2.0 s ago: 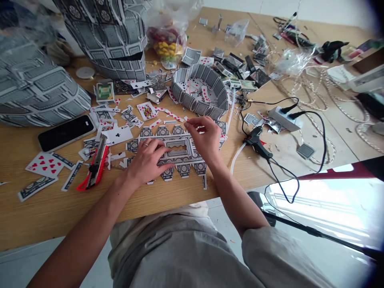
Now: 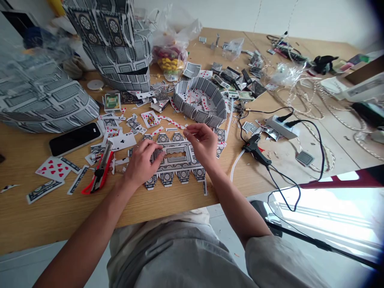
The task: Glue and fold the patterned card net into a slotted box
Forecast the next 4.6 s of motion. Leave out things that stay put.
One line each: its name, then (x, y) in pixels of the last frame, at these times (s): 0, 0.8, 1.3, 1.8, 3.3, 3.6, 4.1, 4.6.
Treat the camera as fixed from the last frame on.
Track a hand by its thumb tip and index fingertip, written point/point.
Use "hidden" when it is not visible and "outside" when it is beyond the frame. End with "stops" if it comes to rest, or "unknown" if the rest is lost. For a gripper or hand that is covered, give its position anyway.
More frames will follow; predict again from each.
open rectangular playing-card box: (102, 23) (102, 23) (102, 23) (113, 18) (107, 192) (110, 193) (106, 202) (102, 208)
left hand: (164, 152)/(163, 149) (177, 178)/(172, 146) (173, 172)/(170, 149) (154, 147)/(153, 146) (78, 193)/(80, 175) (79, 195)/(81, 176) (72, 208)/(79, 185) (66, 214)/(74, 191)
right hand: (184, 132)/(187, 130) (201, 149)/(201, 144) (127, 27)/(136, 43) (122, 42)/(128, 35) (176, 177)/(163, 158) (176, 175)/(163, 149) (173, 173)/(161, 144) (176, 157)/(164, 132)

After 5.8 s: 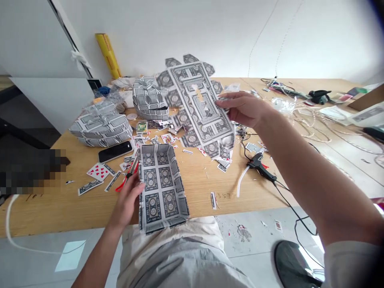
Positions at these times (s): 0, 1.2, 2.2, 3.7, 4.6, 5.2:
flat patterned card net with slot and tabs: (200, 102) (186, 129) (184, 146) (182, 160) (184, 160) (176, 164)
open rectangular playing-card box: (161, 186) (184, 185) (184, 185) hidden hidden hidden
left hand: (143, 181)/(144, 172) (149, 163)/(142, 151) unknown
right hand: (214, 104)/(218, 101) (197, 137)/(201, 137) (197, 149)/(201, 148) (199, 178)/(204, 171) (202, 181)/(203, 170) (196, 178)/(197, 167)

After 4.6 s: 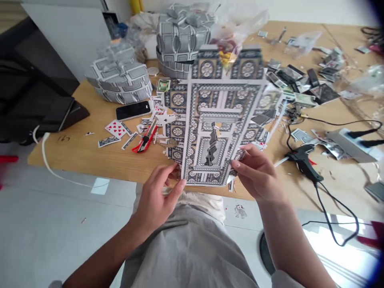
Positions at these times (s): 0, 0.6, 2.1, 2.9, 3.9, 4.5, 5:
flat patterned card net with slot and tabs: (216, 132) (204, 136) (201, 140) stops
left hand: (181, 180)/(181, 167) (181, 178)/(178, 166) (186, 153)/(178, 143) stops
right hand: (233, 163)/(238, 151) (223, 157)/(227, 145) (227, 152)/(224, 143) (225, 150)/(222, 150) (224, 153)/(224, 148) (224, 152)/(222, 148) (230, 173)/(227, 170)

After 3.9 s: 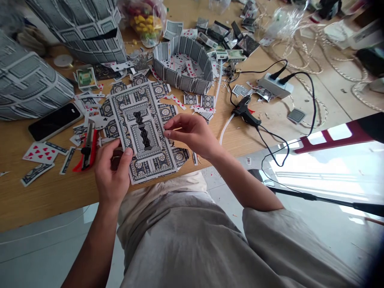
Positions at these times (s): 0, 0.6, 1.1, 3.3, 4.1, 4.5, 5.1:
right hand: (163, 136)/(167, 129) (162, 135)/(166, 130) (182, 152)/(180, 149) (170, 134)/(167, 133) stops

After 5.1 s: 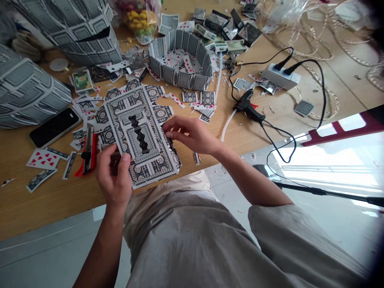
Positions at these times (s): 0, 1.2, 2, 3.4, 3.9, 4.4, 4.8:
left hand: (126, 155)/(118, 146) (127, 154)/(118, 145) (127, 154)/(118, 146) (117, 138)/(111, 129) (121, 136)/(114, 123) stops
right hand: (167, 134)/(165, 133) (168, 133)/(166, 132) (167, 132)/(166, 133) (161, 117)/(157, 116) (157, 119)/(156, 114) (155, 120)/(157, 114) (154, 120)/(156, 115)

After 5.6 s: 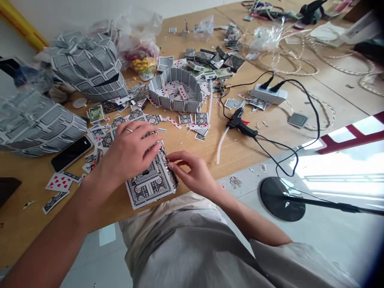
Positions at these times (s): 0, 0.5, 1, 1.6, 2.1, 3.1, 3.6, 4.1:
flat patterned card net with slot and tabs: (143, 163) (144, 162) (144, 162) (144, 162) (144, 162) (142, 158) (144, 146) (154, 152)
left hand: (157, 146)/(163, 143) (158, 145)/(161, 145) (162, 154)/(166, 154) (163, 156)/(164, 155) (165, 156)/(165, 157) (138, 180)/(126, 156) (155, 168)/(136, 130) (143, 169)/(158, 135)
right hand: (168, 165)/(166, 160) (169, 167)/(164, 163) (170, 166)/(166, 158) (170, 165)/(167, 158) (170, 165)/(167, 160) (159, 207)/(167, 172) (135, 234)/(131, 196) (207, 133)/(205, 129)

